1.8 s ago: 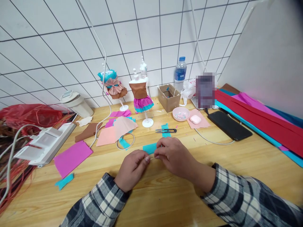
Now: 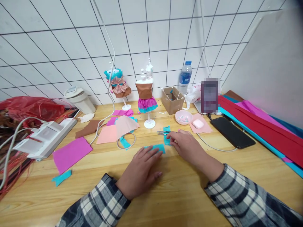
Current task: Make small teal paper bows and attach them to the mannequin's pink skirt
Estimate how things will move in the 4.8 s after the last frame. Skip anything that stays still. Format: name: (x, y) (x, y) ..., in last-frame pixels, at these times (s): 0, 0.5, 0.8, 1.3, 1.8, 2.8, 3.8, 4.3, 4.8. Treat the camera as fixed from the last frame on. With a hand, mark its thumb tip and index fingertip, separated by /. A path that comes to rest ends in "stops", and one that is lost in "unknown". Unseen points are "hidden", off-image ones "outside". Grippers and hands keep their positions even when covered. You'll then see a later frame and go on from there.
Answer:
teal paper strip: (156, 149) (149, 152) (149, 152) (157, 153) (155, 153) (154, 153) (153, 153) (155, 153) (157, 153)
left hand: (160, 172)/(163, 153) (164, 175)/(165, 156) (164, 174)/(163, 152) (156, 170)/(158, 168) (156, 169)/(155, 168) (155, 164)/(155, 168) stops
right hand: (171, 142)/(167, 140) (169, 149)/(168, 152) (168, 152)/(168, 153) (167, 152)/(164, 152) (159, 168)/(160, 169) (160, 162)/(160, 165) stops

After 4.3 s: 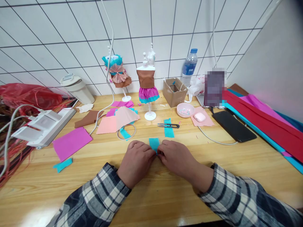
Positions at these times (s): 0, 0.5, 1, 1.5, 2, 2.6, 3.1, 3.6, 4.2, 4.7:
teal paper strip: (154, 144) (157, 144) (154, 146) (155, 148) (155, 147) (155, 148) (156, 149) (158, 152) hidden hidden

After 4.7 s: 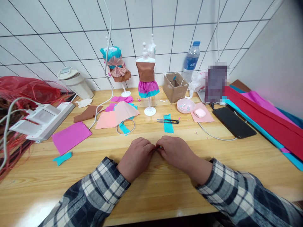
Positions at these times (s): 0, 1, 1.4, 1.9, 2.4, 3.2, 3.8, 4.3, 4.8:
teal paper strip: hidden (153, 146) (151, 143) (149, 139) (151, 139) (154, 140) (151, 138) (157, 149) (157, 156)
left hand: (153, 150)/(155, 152) (148, 147)/(150, 148) (146, 144)/(148, 145) (146, 142)/(146, 145) (148, 142)/(147, 145) (151, 144)/(152, 146) (148, 140)/(150, 141) (147, 147)/(154, 148) (150, 153)/(155, 156)
right hand: (159, 147)/(159, 150) (165, 138)/(163, 134) (168, 138)/(168, 137) (161, 142)/(158, 144) (150, 144)/(153, 146) (151, 144)/(156, 146) (152, 144)/(153, 139) (155, 145)/(156, 147) (157, 151)/(156, 153)

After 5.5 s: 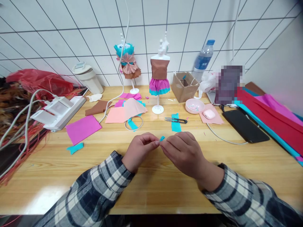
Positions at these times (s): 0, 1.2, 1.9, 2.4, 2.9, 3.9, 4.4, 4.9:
teal paper strip: (162, 139) (163, 140) (162, 141) (163, 142) (163, 142) (157, 138) (162, 146) (162, 143)
left hand: (161, 142)/(160, 145) (163, 142)/(163, 149) (162, 146)/(158, 149) (162, 146)/(160, 150) (160, 145)/(157, 148) (161, 143)/(159, 142) (164, 149)/(160, 148) (160, 144)/(161, 145)
right hand: (164, 146)/(163, 146) (162, 143)/(161, 141) (165, 142)/(160, 142) (163, 146)/(160, 138) (167, 138)/(163, 135) (163, 142)/(161, 136) (161, 149)/(159, 144) (167, 140)/(165, 137)

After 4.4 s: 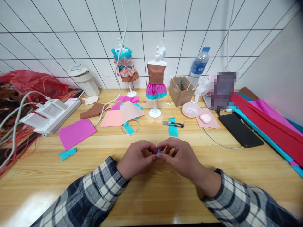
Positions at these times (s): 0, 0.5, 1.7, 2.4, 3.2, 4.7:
teal paper strip: (159, 151) (159, 149) (154, 142) (156, 148) (154, 145) (154, 144)
black thread snips: (174, 124) (174, 124) (175, 131) (168, 142) (165, 135) (159, 147)
left hand: (161, 155)/(157, 154) (157, 150)/(158, 151) (155, 143)/(154, 145) (157, 149)/(158, 152) (154, 146)/(153, 147) (154, 147)/(154, 147)
right hand: (158, 155)/(156, 150) (164, 145)/(161, 143) (170, 133)/(168, 133) (158, 148)/(157, 147) (163, 141)/(161, 142) (157, 151)/(159, 156)

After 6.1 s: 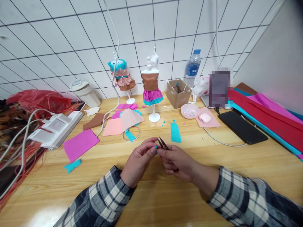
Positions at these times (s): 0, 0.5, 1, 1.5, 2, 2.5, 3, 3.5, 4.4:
teal paper strip: (156, 147) (155, 153) (160, 151) (158, 151) (156, 152) (154, 147) (157, 149) (157, 149) (155, 146)
black thread snips: (164, 145) (167, 149) (171, 146) (173, 145) (171, 149) (164, 144) (160, 150) (161, 150) (161, 145)
left hand: (156, 148)/(159, 147) (151, 147)/(155, 148) (156, 152)/(156, 154) (156, 151)/(155, 154) (157, 153)/(159, 150) (153, 148)/(154, 151) (155, 149)/(156, 151) (156, 149)/(156, 152) (155, 147)/(157, 147)
right hand: (155, 149)/(158, 153) (160, 154)/(163, 156) (157, 154)/(157, 151) (160, 151)/(161, 152) (161, 152)/(162, 153) (164, 147)/(164, 152) (160, 152)/(164, 160) (160, 151)/(164, 160) (162, 146)/(165, 155)

